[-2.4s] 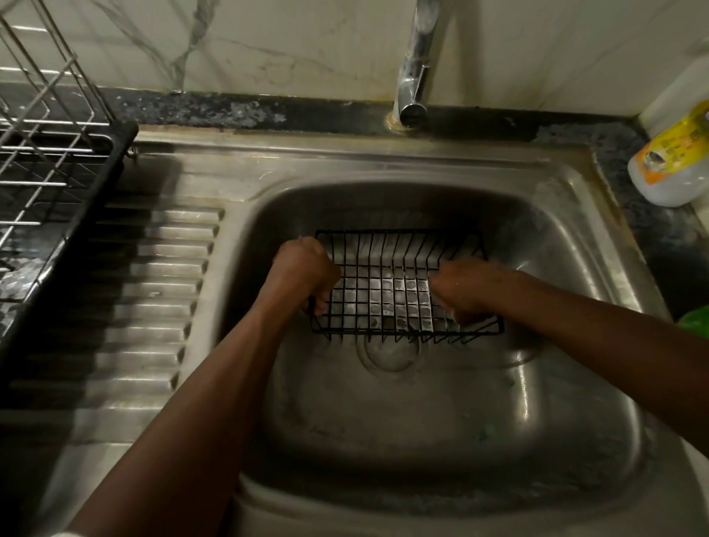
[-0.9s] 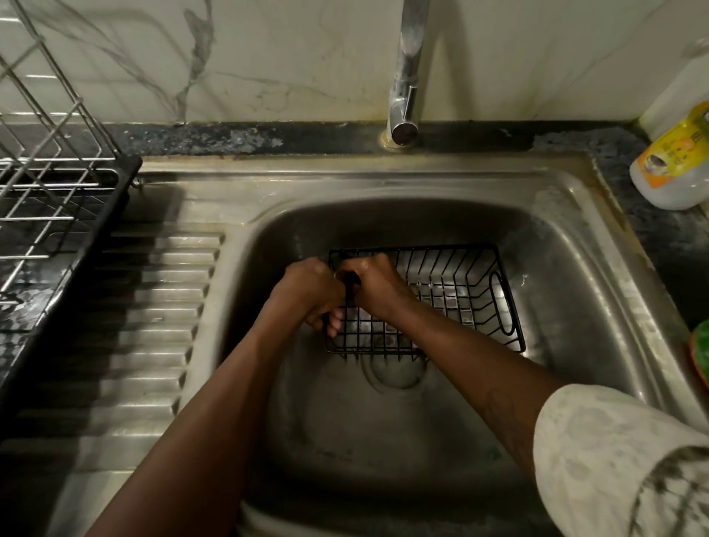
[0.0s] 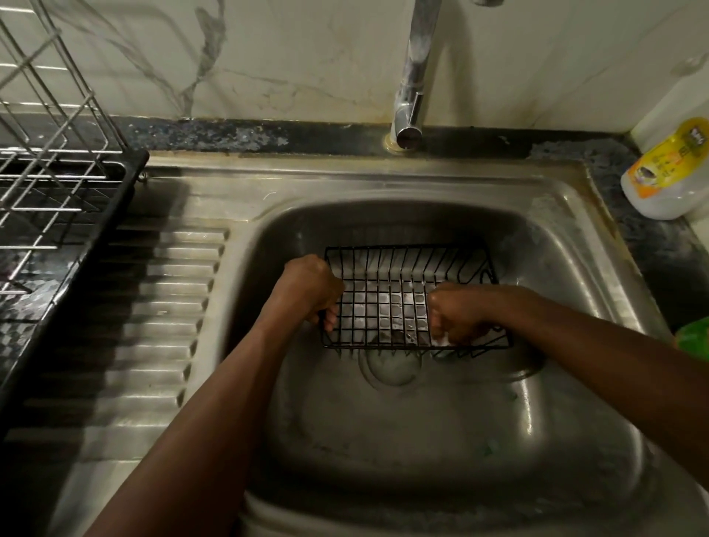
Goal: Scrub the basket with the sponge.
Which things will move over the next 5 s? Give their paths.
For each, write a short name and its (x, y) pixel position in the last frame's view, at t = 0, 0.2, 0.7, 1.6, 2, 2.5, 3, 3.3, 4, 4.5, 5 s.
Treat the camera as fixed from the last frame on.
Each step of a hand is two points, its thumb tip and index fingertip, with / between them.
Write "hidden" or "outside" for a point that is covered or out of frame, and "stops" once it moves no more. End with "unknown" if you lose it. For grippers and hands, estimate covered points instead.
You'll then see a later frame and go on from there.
black wire basket: (412, 300) (414, 300) (409, 302) (418, 305) (421, 306) (422, 306) (416, 306) (422, 300) (426, 302) stops
small green soapy sponge: hidden hidden hidden (413, 266) (419, 245) (360, 250) (455, 246) (384, 242) (354, 270) (365, 268) (377, 272)
right hand: (454, 333)/(447, 334) (466, 287)/(452, 278) (461, 276)/(449, 275) (410, 266)/(404, 261) (441, 260)/(429, 241) (363, 252)/(360, 258) (448, 254)/(456, 242) (377, 247)/(385, 243) (348, 273)/(354, 272) (365, 271)/(370, 277) (385, 274)/(395, 273)

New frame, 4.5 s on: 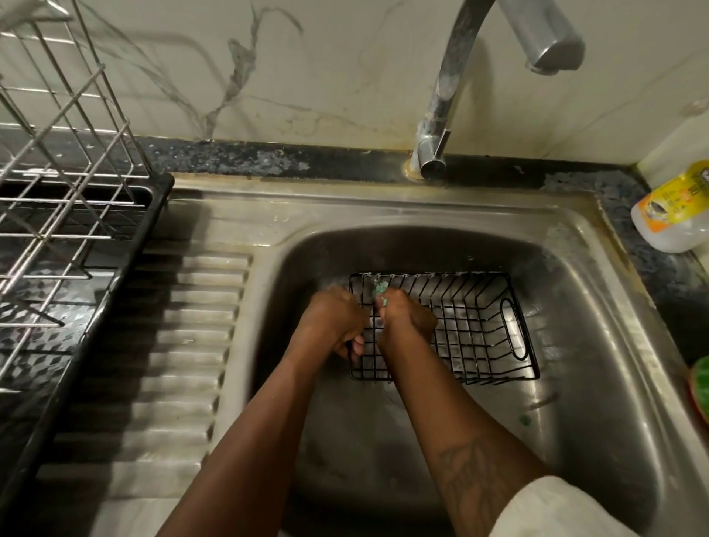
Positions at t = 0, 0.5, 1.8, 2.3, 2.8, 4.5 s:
small green soapy sponge: (380, 291) (393, 295) (430, 298) (452, 296) (468, 292) (360, 270)
left hand: (358, 319)/(358, 338) (358, 320)/(360, 337) (353, 319)/(356, 332) (355, 319)/(357, 330) (356, 319)/(358, 334) (362, 304)/(372, 305)
right hand: (380, 294)/(385, 300) (400, 297)/(411, 296) (432, 300)/(445, 297) (460, 298)/(470, 291) (477, 299)/(476, 289) (370, 274)/(361, 266)

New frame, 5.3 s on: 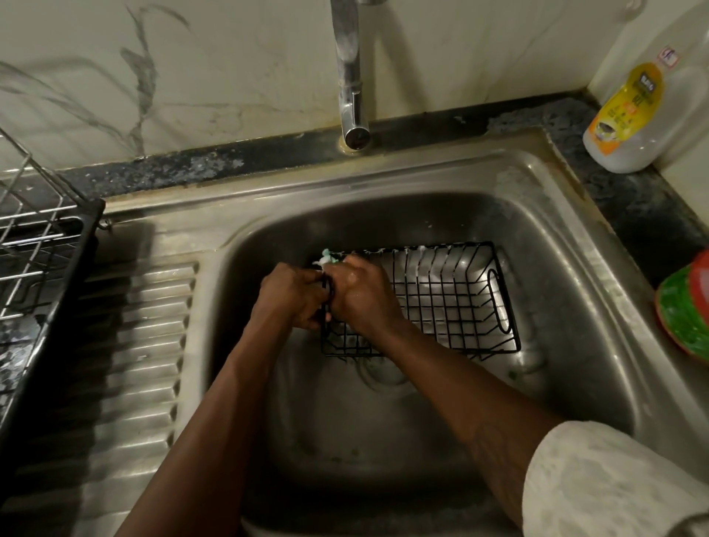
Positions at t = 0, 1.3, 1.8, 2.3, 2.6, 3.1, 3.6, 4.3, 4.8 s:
small green soapy sponge: (327, 259) (338, 286) (339, 287) (338, 324) (327, 281) (330, 294) (331, 354) (334, 337) (337, 353)
right hand: (330, 291)/(332, 289) (342, 296)/(343, 291) (342, 292)/(343, 290) (345, 336)/(344, 324) (333, 298)/(334, 289) (330, 309)/(333, 299) (340, 357)/(335, 351) (343, 334)/(341, 327) (344, 352)/(345, 341)

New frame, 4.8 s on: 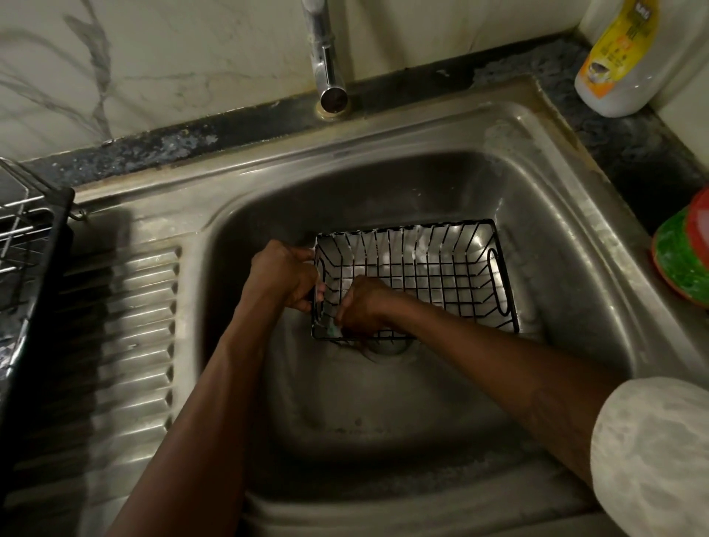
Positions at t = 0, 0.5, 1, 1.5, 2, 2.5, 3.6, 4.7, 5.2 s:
black wire basket: (412, 281) (412, 279) (415, 279) (414, 287) (391, 257) (403, 279) (400, 279) (401, 291) (401, 293)
small green soapy sponge: (333, 329) (332, 317) (325, 271) (341, 327) (322, 323) (332, 323) (337, 324) (349, 329) (365, 321)
left hand: (312, 281)/(315, 260) (319, 277)/(318, 256) (319, 275)/(320, 265) (310, 239)/(322, 276) (280, 230)/(309, 249) (286, 224)/(305, 262) (284, 224)/(299, 259) (285, 223)/(300, 251) (287, 223)/(305, 250)
right hand: (340, 327)/(340, 316) (334, 317)/(336, 309) (326, 282)/(328, 275) (355, 320)/(342, 317) (331, 321)/(327, 315) (344, 327)/(332, 328) (350, 325)/(338, 316) (360, 329)/(344, 325) (386, 319)/(376, 326)

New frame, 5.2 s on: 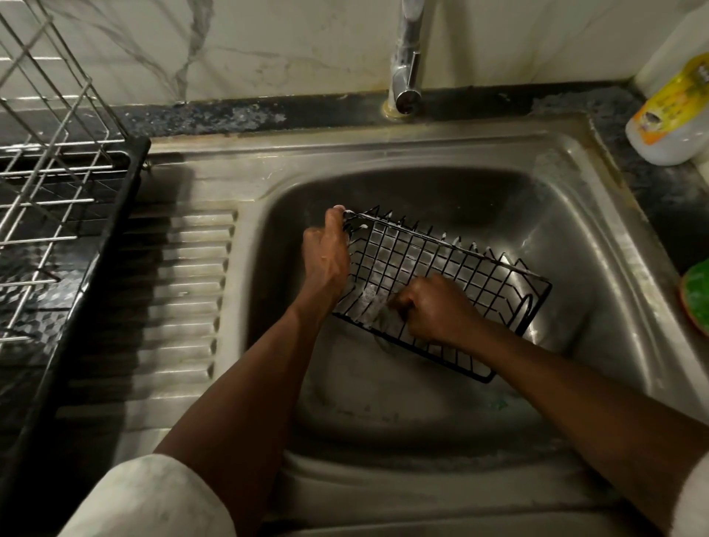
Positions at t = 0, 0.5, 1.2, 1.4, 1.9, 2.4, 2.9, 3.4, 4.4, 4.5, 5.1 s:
black wire basket: (433, 291) (432, 293) (433, 294) (433, 295) (429, 286) (426, 287) (424, 284) (417, 271) (422, 273) (418, 273) (424, 280)
small green soapy sponge: (389, 314) (389, 324) (402, 317) (403, 324) (417, 312) (413, 337) (418, 346) (422, 311) (437, 313) (437, 314) (450, 339)
left hand: (339, 207)/(348, 236) (340, 207)/(349, 237) (341, 206)/(346, 238) (340, 203)/(345, 237) (328, 210)/(341, 232) (326, 207)/(340, 234) (325, 209)/(337, 230) (314, 208)/(328, 231) (315, 206)/(329, 235) (315, 207)/(330, 237) (316, 206)/(335, 238)
right hand: (410, 316)/(400, 320) (400, 327)/(392, 323) (409, 327)/(402, 328) (415, 331)/(414, 333) (421, 317)/(421, 320) (412, 336)/(416, 336) (422, 351)/(419, 342) (426, 313)/(417, 313) (446, 317)/(445, 315) (446, 321)/(445, 318) (457, 343)/(454, 339)

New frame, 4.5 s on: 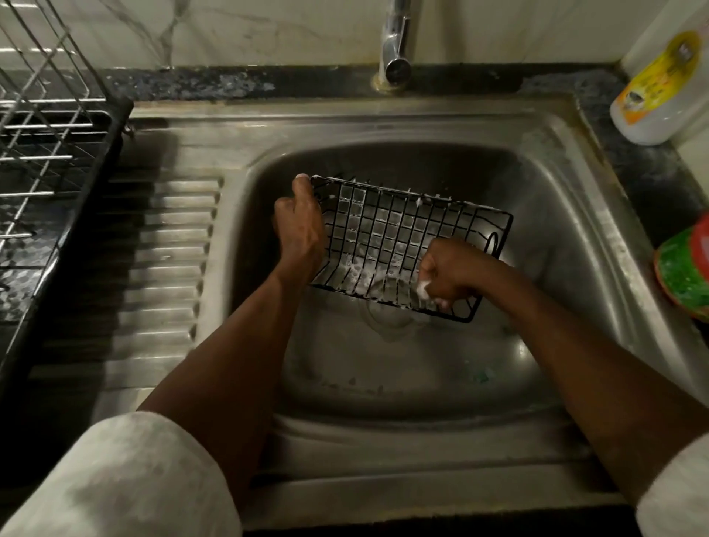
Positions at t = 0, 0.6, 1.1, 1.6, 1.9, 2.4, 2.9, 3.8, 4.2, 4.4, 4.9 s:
black wire basket: (404, 247) (411, 254) (412, 256) (410, 257) (403, 250) (387, 211) (365, 223) (375, 228) (375, 221) stops
small green soapy sponge: (423, 290) (434, 314) (419, 320) (387, 304) (418, 319) (403, 277) (414, 255) (406, 274) (411, 262) (385, 329) hidden
left hand: (303, 178)/(317, 208) (304, 177)/(322, 210) (308, 179)/(324, 214) (312, 173)/(326, 212) (303, 162)/(321, 200) (349, 96)/(337, 169) (384, 103)/(366, 152) (420, 111)/(380, 166) (414, 113)/(379, 168) (406, 110)/(369, 167) (423, 117)/(379, 173)
right hand: (432, 297)/(431, 295) (442, 317)/(439, 314) (419, 312)/(416, 309) (393, 299)/(383, 304) (422, 320)/(412, 319) (398, 289)/(399, 280) (420, 263)/(418, 268) (417, 288)/(411, 291) (427, 268)/(412, 264) (391, 322)/(383, 319) (378, 301)/(374, 305)

